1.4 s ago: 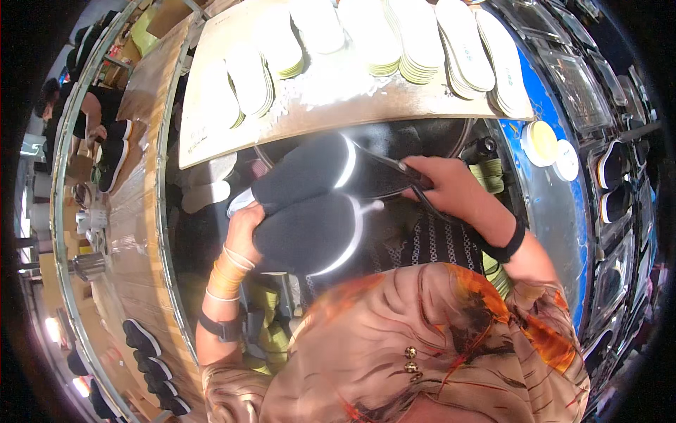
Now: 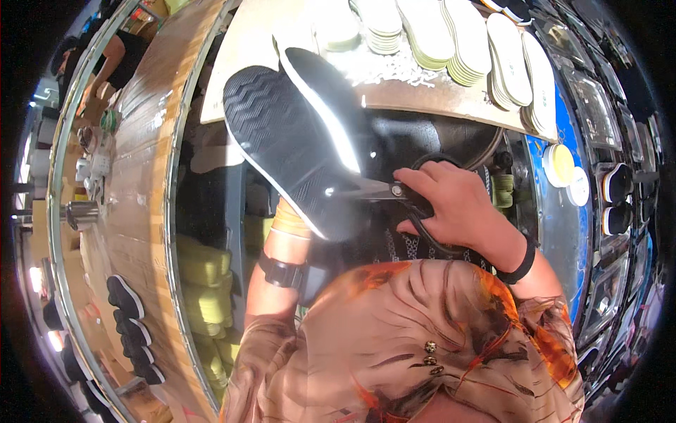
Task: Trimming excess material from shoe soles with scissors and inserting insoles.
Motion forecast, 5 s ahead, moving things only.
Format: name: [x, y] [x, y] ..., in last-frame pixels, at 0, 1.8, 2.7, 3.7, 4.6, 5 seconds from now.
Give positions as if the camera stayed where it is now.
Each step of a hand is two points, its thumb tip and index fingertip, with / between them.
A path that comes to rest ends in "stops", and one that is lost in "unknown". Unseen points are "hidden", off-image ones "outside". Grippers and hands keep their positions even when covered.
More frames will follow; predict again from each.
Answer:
black-handled scissors: [399, 191] [547, 392] hidden [482, 147] [453, 175] [445, 179]
pair of black shoes with black soles: [296, 143] hidden [115, 262] stops
pair of black shoes with orange soles: [616, 200] [629, 179] hidden [382, 133] [323, 174] [320, 162]
left hand: [300, 160]/[319, 149] [295, 159]/[300, 143] [405, 171]/[407, 151] [384, 149]/[362, 152] [280, 188]/[269, 183] [281, 171]/[282, 172]
right hand: [409, 224]/[405, 175] [619, 199]/[632, 188] unknown

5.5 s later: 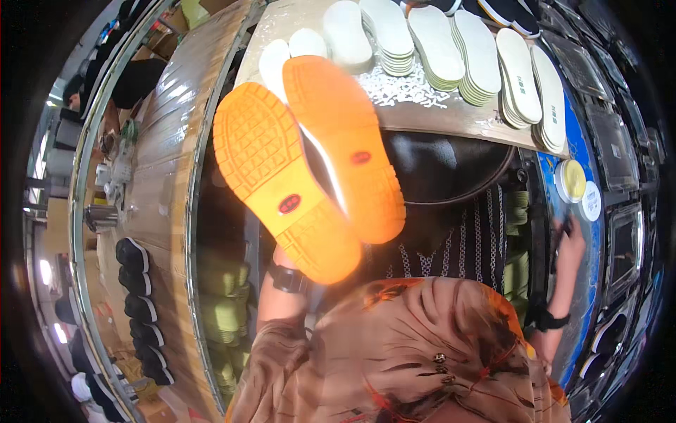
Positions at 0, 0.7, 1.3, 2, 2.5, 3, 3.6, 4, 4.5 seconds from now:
black-handled scissors: [565, 224] [584, 286] [584, 286] [584, 286] [584, 286] hidden hidden hidden hidden
pair of black shoes with orange soles: [312, 167] [378, 153] [403, 157] [403, 157] [403, 157] [400, 163] [397, 151] [285, 119] [177, 44]
white and green insole: hidden [450, 42] [440, 28] [330, 15] [386, 237] [376, 174] [374, 180] [275, 149] hidden
white and green insole: hidden [491, 51] [481, 39] [557, 54] [465, 262] [439, 194] [427, 176] hidden hidden
left hand: [307, 187]/[318, 176] [360, 160]/[359, 156] [456, 83]/[439, 58] [245, 48]/[249, 49] [359, 290]/[358, 267] [361, 204]/[370, 186] [407, 179]/[385, 191] [264, 137]/[259, 151] [214, 39]/[218, 40]
right hand: [557, 228]/[566, 217] [457, 205]/[466, 153] [485, 93]/[487, 85] [603, 101]/[606, 79] [484, 271]/[477, 251] [432, 216]/[433, 212] [417, 218]/[421, 218] [492, 142]/[487, 131] [471, 83]/[463, 77]

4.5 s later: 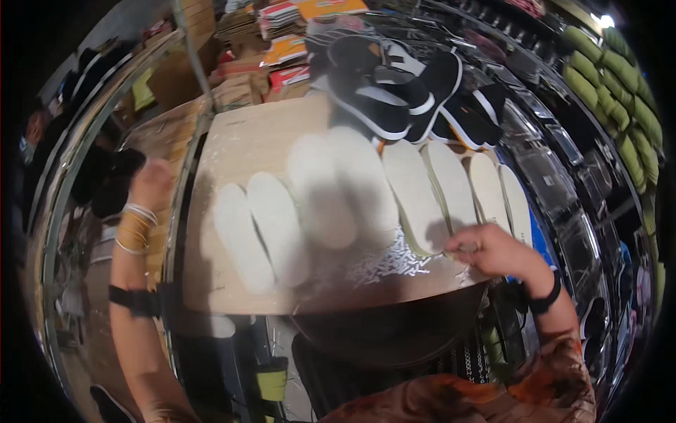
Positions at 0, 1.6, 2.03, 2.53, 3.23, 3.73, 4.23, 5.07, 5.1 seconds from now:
black-handled scissors: hidden [552, 351] [563, 368] [477, 374] [485, 393] [457, 405] outside outside outside
pair of black shoes with black soles: hidden [359, 330] [353, 323] [345, 384] [308, 358] [305, 351] [327, 342] hidden outside
left hand: [158, 176]/[162, 176] [374, 380]/[345, 367] [344, 352]/[334, 357] [330, 412]/[328, 401] [330, 397]/[339, 376] [324, 372]/[337, 353] [329, 361]/[332, 338] unknown
right hand: [461, 256]/[452, 248] [543, 354]/[553, 342] [544, 349]/[535, 327] [446, 367]/[444, 336] [451, 387]/[450, 359] [428, 389]/[429, 362] [429, 395]/[427, 372] [377, 386]/[360, 364] [372, 388]/[353, 366]

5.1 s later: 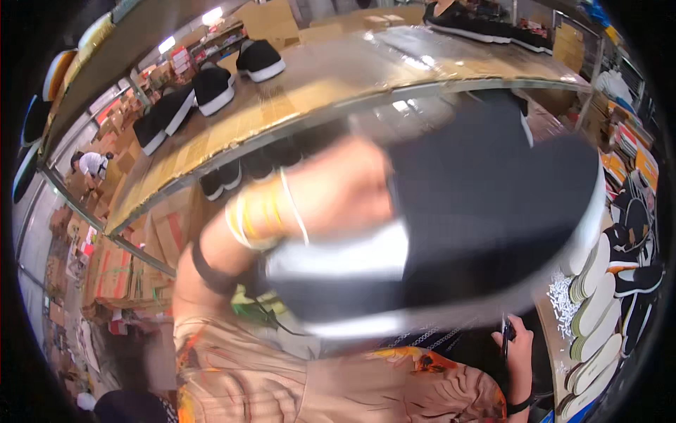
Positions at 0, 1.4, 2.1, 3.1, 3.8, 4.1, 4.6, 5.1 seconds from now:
black-handled scissors: [507, 331] hidden hidden [563, 379] [547, 372] [539, 376] [542, 377] [541, 359]
pair of black shoes with black soles: [454, 227] hidden hidden [227, 144] stops
pair of black shoes with orange soles: hidden hidden hidden [532, 324] [501, 311] [504, 310] [504, 313] [521, 280]
left hand: [396, 192]/[393, 168] [508, 342]/[510, 343] [491, 288]/[495, 280] [513, 318]/[505, 310] [483, 296]/[491, 291] [484, 287]/[489, 284] [487, 293]/[493, 292] [493, 303]/[497, 307]

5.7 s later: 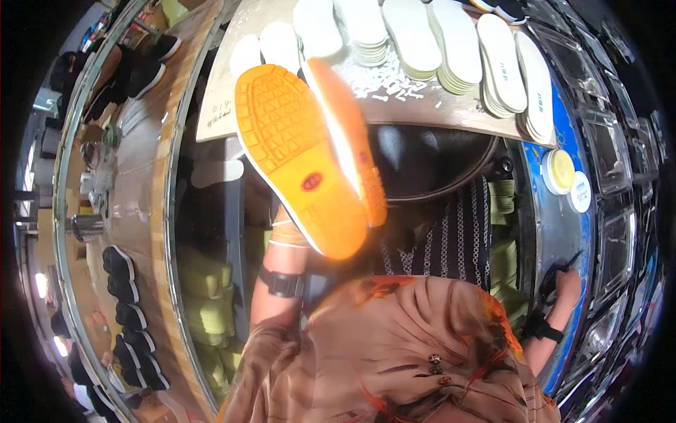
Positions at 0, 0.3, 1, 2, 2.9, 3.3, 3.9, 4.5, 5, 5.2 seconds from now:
pair of black shoes with orange soles: [309, 159] [365, 145] [360, 152] [360, 152] [363, 149] [368, 148] [366, 147] [136, 118] stops
white and green insole: [245, 55] [245, 55] [219, 67] [248, 270] [338, 206] [332, 181] [334, 161] hidden hidden hidden
white and green insole: [279, 45] [279, 45] [240, 52] [475, 207] [392, 192] [380, 173] [382, 170] hidden hidden hidden
left hand: [318, 163]/[325, 161] [356, 159]/[344, 154] [274, 96]/[263, 91] [219, 254]/[221, 247] [327, 209]/[334, 193] [350, 205]/[346, 202] [363, 173]/[349, 167] [124, 102]/[121, 101] [293, 115]/[298, 103] [299, 104]/[301, 94]
right hand: [560, 270]/[570, 269] [466, 192]/[471, 149] [293, 91]/[294, 82] [549, 205]/[546, 170] [407, 203]/[403, 199] [390, 207]/[395, 203] [392, 214]/[389, 202] [456, 105]/[448, 97] outside outside

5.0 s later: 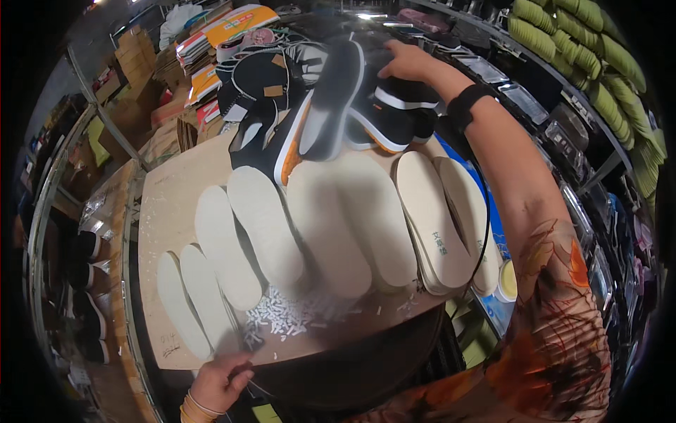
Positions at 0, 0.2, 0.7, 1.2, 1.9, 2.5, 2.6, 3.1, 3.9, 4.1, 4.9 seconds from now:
black-handled scissors: [542, 381] [542, 381] [542, 381] [542, 381] [542, 381] [542, 322] [548, 324] outside outside outside outside
pair of black shoes with black soles: [364, 90] [345, 104] [344, 96] [316, 307] [323, 371] [320, 360] [319, 371] outside [276, 422] [245, 419] [262, 402]
left hand: [249, 377]/[247, 360] [248, 361]/[244, 344] [234, 385]/[229, 369] [260, 416]/[274, 384] [304, 407]/[279, 398] [330, 381]/[316, 385] [313, 401]/[304, 402] outside outside outside/[265, 421] [270, 414]/[265, 405]
right hand: [380, 67]/[390, 47] [352, 87]/[346, 78] [354, 90]/[359, 86] [356, 398]/[364, 395] outside [544, 331]/[551, 320] [545, 333]/[555, 315] [392, 421]/[375, 400] outside/[386, 398] outside/[360, 406] outside

